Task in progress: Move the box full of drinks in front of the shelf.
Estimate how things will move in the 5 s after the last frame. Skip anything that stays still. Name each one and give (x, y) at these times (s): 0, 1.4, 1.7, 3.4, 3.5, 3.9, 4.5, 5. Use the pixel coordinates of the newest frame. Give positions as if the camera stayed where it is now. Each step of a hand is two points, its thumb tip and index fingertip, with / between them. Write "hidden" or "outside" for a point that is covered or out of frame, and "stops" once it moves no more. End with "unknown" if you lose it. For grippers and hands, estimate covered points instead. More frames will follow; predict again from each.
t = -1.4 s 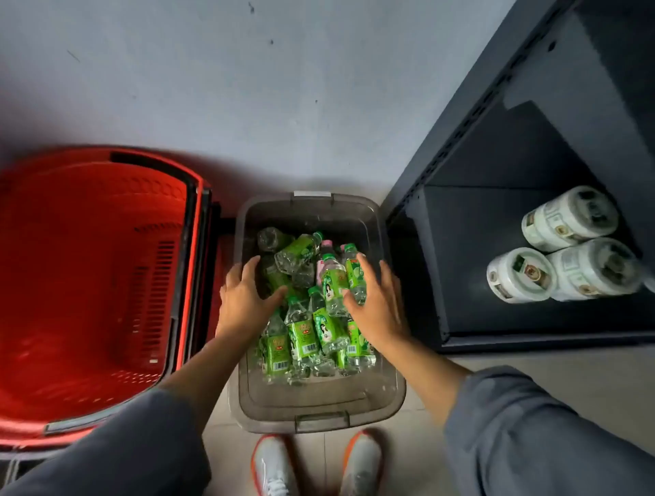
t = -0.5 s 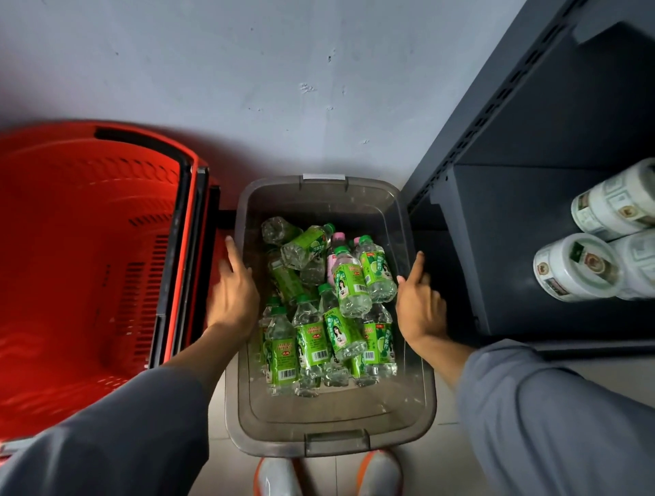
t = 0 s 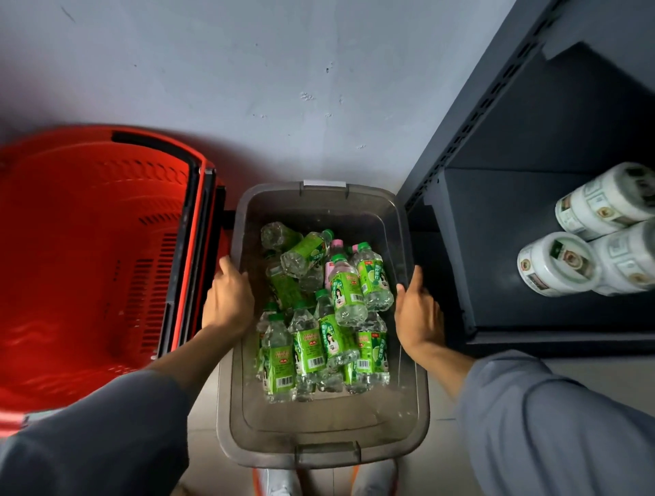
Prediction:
translucent gray plastic box: (322, 322) outside outside hidden hidden hidden hidden hidden
right hand: (400, 286)/(421, 267) outside/(631, 457) outside unknown

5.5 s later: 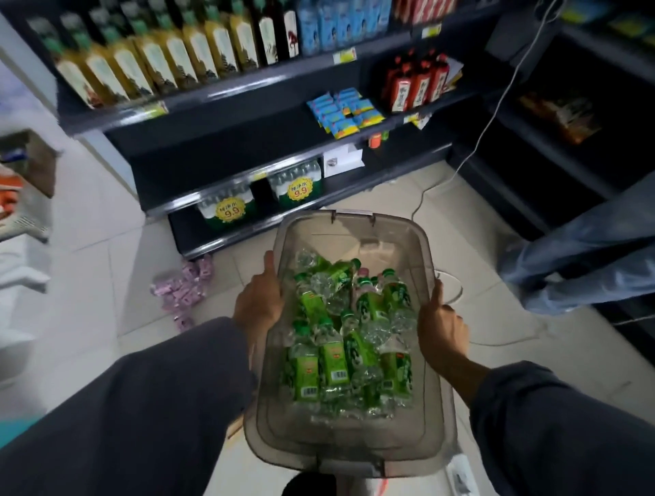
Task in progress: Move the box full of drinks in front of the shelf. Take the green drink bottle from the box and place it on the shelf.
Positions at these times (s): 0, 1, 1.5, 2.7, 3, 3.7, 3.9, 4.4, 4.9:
translucent gray plastic box: (352, 343) (330, 217) (327, 208) (324, 212) (325, 211) (319, 212) stops
left hand: (279, 284)/(272, 251) (293, 187)/(295, 165) (300, 179)/(308, 159) (305, 188)/(309, 171) (308, 196)/(312, 171) (307, 196)/(310, 184) (305, 198)/(309, 186) (311, 187)/(317, 175) (313, 198)/(318, 193)
right hand: (435, 319)/(448, 280) (385, 215)/(395, 199) (373, 210)/(386, 202) (364, 214)/(377, 208) (362, 217)/(376, 207) (336, 210)/(352, 196) (327, 207)/(341, 196) (324, 201)/(336, 191) (314, 208)/(320, 204)

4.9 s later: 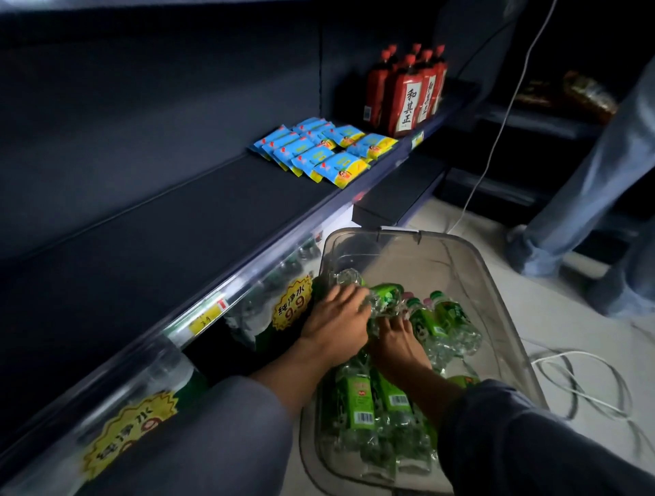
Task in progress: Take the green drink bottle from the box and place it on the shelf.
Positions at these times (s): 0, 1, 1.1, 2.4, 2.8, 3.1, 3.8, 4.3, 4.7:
green drink bottle: (357, 399) (352, 408) (354, 410) outside outside outside outside outside outside
green drink bottle: (394, 397) (402, 410) (403, 410) outside outside outside outside outside outside
left hand: (364, 318)/(366, 300) (363, 352)/(360, 349) (364, 353)/(360, 353) outside outside outside outside outside outside
right hand: (368, 338)/(369, 321) (377, 360)/(390, 345) (378, 361)/(393, 346) outside outside outside outside outside outside

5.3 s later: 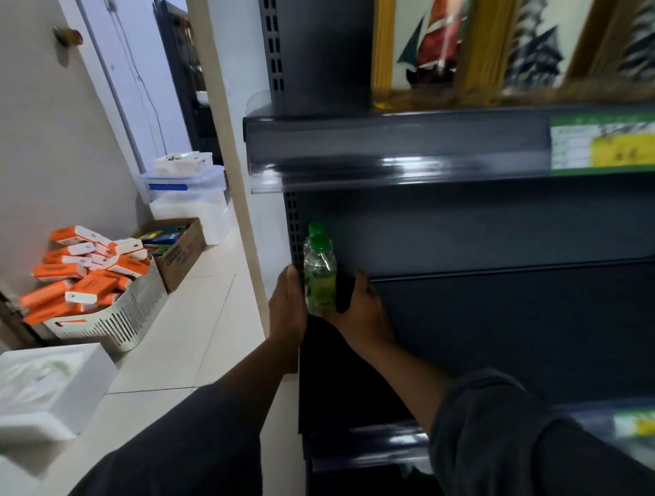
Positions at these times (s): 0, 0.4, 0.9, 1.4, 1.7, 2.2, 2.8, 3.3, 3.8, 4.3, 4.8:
green drink bottle: hidden hidden hidden hidden outside outside outside outside outside outside (419, 367)
green drink bottle: hidden hidden hidden hidden hidden hidden hidden outside outside outside (526, 378)
left hand: (292, 267)/(310, 270) (376, 333)/(362, 304) outside unknown
right hand: (314, 307)/(354, 268) (449, 351)/(484, 313) outside unknown

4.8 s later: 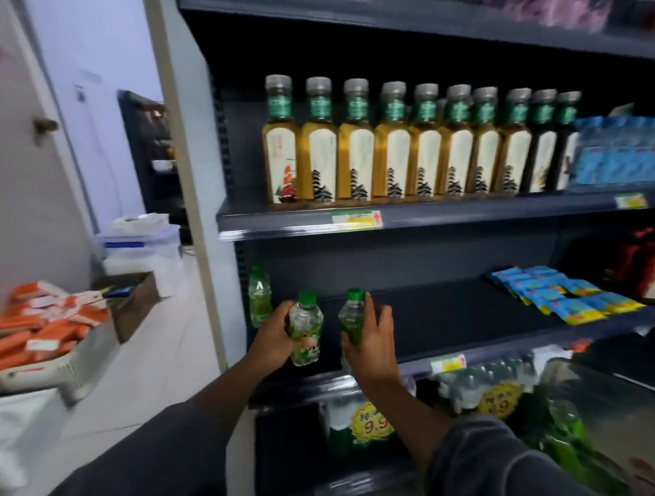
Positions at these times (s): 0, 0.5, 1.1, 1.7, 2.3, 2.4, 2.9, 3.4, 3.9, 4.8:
green drink bottle: (305, 328) (255, 325) (257, 312) stops
green drink bottle: (353, 325) (281, 327) (274, 325) (263, 324) (260, 324) stops
left hand: (315, 346)/(303, 312) (264, 336)/(253, 310) (255, 324)/(250, 314) (243, 336)/(249, 319) (238, 343)/(246, 319) (233, 344)/(238, 320) (256, 361)/(246, 344) (376, 363)/(363, 326) (533, 401)/(513, 354) (593, 464)/(593, 443)
right hand: (346, 334)/(366, 296) (273, 328)/(284, 303) (262, 344)/(290, 312) (250, 348)/(272, 324) (247, 352)/(272, 323) (250, 356)/(281, 318) (309, 351)/(326, 322) (428, 361)/(444, 336) (589, 427)/(615, 400) outside/(654, 491)

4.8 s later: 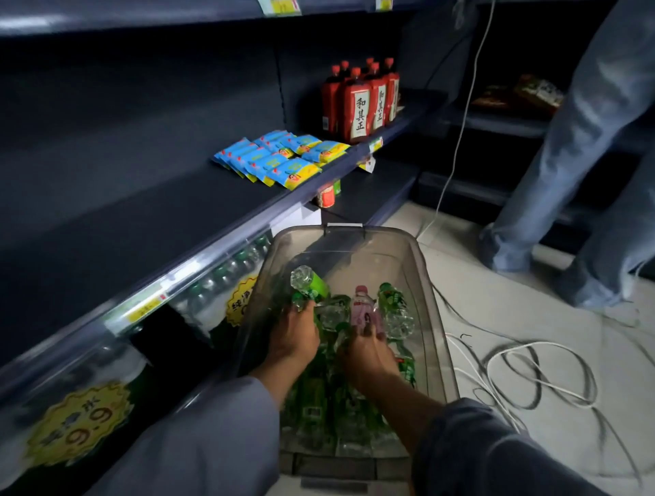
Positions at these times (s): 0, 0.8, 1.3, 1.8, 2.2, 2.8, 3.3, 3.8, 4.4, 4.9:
green drink bottle: (299, 319) (303, 310) (310, 258) (143, 231) outside outside outside outside outside outside
green drink bottle: (343, 348) (343, 339) (354, 288) (260, 251) (97, 265) outside outside outside outside outside
left hand: (314, 324)/(315, 303) (319, 311)/(314, 299) (315, 286)/(315, 237) (211, 263)/(171, 192) (26, 298)/outside outside outside outside outside outside
right hand: (347, 350)/(359, 316) (339, 344)/(350, 316) (342, 297)/(364, 268) (241, 264)/(270, 221) (77, 284)/(115, 225) outside outside outside outside outside

